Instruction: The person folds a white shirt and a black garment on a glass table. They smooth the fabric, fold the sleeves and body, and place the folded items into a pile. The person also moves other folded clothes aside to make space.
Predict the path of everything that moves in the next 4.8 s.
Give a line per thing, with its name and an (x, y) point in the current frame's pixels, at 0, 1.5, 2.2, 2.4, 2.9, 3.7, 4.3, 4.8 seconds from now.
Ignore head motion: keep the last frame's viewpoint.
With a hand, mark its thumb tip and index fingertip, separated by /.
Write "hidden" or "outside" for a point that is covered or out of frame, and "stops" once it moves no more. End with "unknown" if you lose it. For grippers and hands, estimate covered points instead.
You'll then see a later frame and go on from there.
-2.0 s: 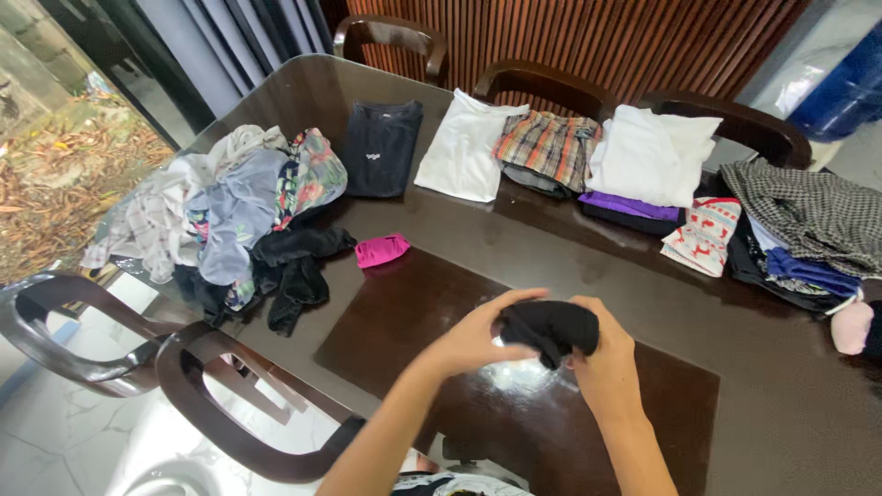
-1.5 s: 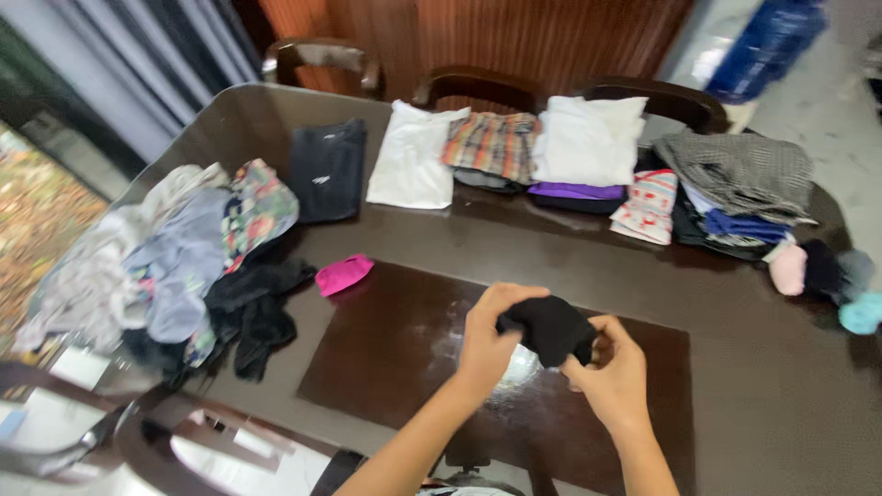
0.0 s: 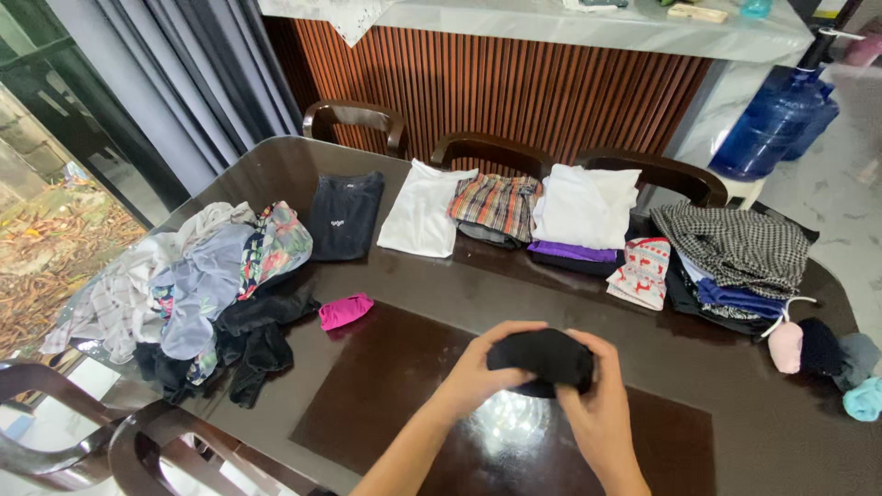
rolled black socks: (542, 360) (581, 346) (565, 421) (523, 401) (476, 389) (786, 382) (727, 321) (727, 321)
rolled bright pink socks: (345, 311) (345, 311) (345, 311) (345, 311) (360, 284) (702, 360) (691, 316) (691, 316)
left hand: (531, 384)/(544, 333) (547, 356)/(535, 355) (533, 465)/(536, 435) (500, 417)/(494, 387) (358, 329)/(365, 300) (666, 373)/(666, 367) (542, 354)/(534, 330) (302, 347)/(292, 327)
right hand: (567, 381)/(575, 340) (589, 370)/(604, 324) (574, 416)/(573, 416) (534, 410)/(539, 404) (478, 393)/(488, 393) (753, 392)/(786, 396) (595, 342)/(592, 314) (329, 328)/(316, 306)

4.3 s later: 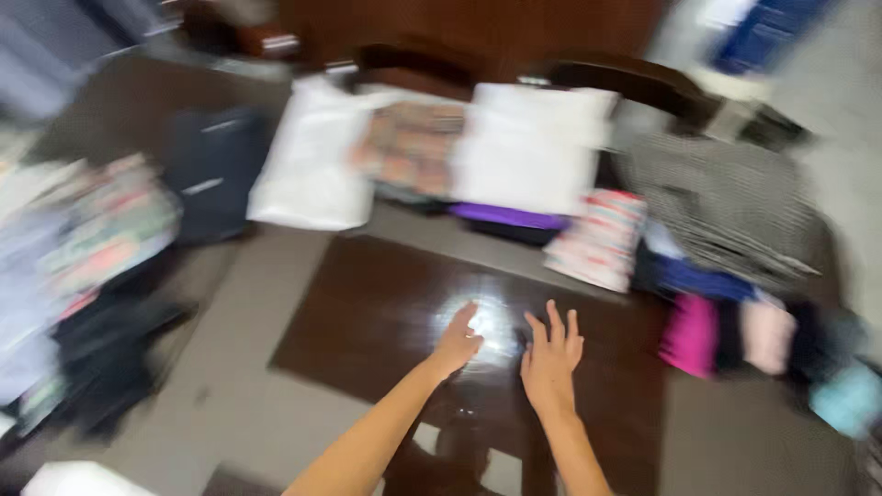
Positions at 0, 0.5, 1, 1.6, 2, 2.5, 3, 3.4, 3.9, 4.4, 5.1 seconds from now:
loose black socks: (110, 351) (110, 351) (211, 333) (406, 345) (430, 382) (335, 246) (294, 237) stops
long black garment: (2, 395) (2, 395) (2, 395) (2, 395) (2, 395) (2, 395) (6, 345) (72, 296) (104, 301) (143, 294) (386, 325)
left hand: (482, 341)/(478, 308) (170, 363)/(153, 339) (207, 398)/(195, 368) (358, 354)/(377, 335) (388, 370)/(414, 358) (216, 311)/(223, 295) (45, 355)/(14, 350) (89, 326)/(63, 305) (137, 293)/(129, 279) (189, 341)/(199, 326) (190, 289)/(240, 268)
right hand: (535, 351)/(536, 317) (200, 339)/(178, 314) (219, 299)/(224, 291) (384, 377)/(424, 323) (405, 395)/(438, 347) (307, 282)/(306, 231) (96, 325)/(95, 310) (105, 289)/(118, 295) (196, 206)/(212, 188) (171, 268)/(177, 255) (558, 327)/(557, 296)

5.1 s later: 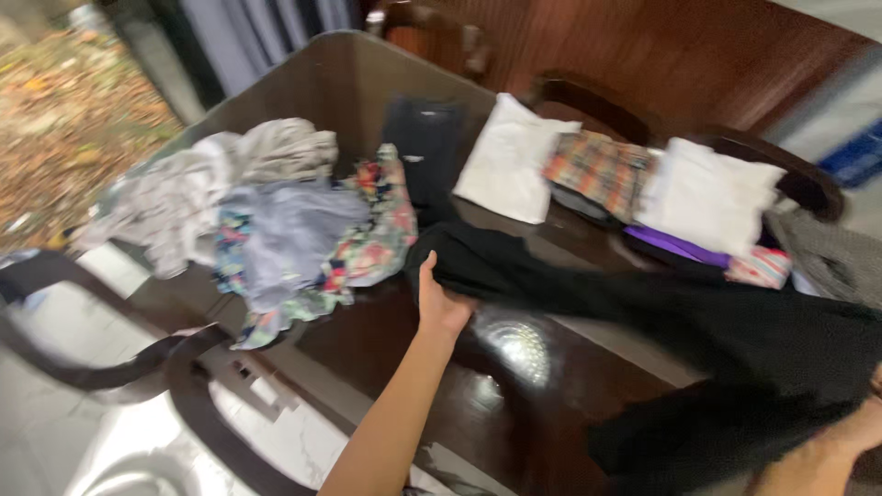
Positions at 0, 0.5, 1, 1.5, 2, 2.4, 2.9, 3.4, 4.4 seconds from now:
long black garment: (661, 324) (638, 422) (676, 449) (622, 459) (618, 447) (618, 447) (618, 447) (618, 447) (479, 356)
left hand: (434, 254)/(467, 246) (469, 370)/(470, 368) (440, 337)/(424, 332) (558, 458)/(567, 408) (564, 454)/(564, 404) (562, 453)/(560, 402) (563, 452)/(560, 401) (562, 446)/(560, 397) (512, 395)/(502, 369)
right hand: (813, 357)/(803, 333) (743, 472)/(774, 476) outside (660, 487)/(696, 461) (662, 488)/(696, 465) (661, 490)/(694, 465) (663, 491)/(697, 465) (664, 490)/(699, 466) outside/(682, 479)

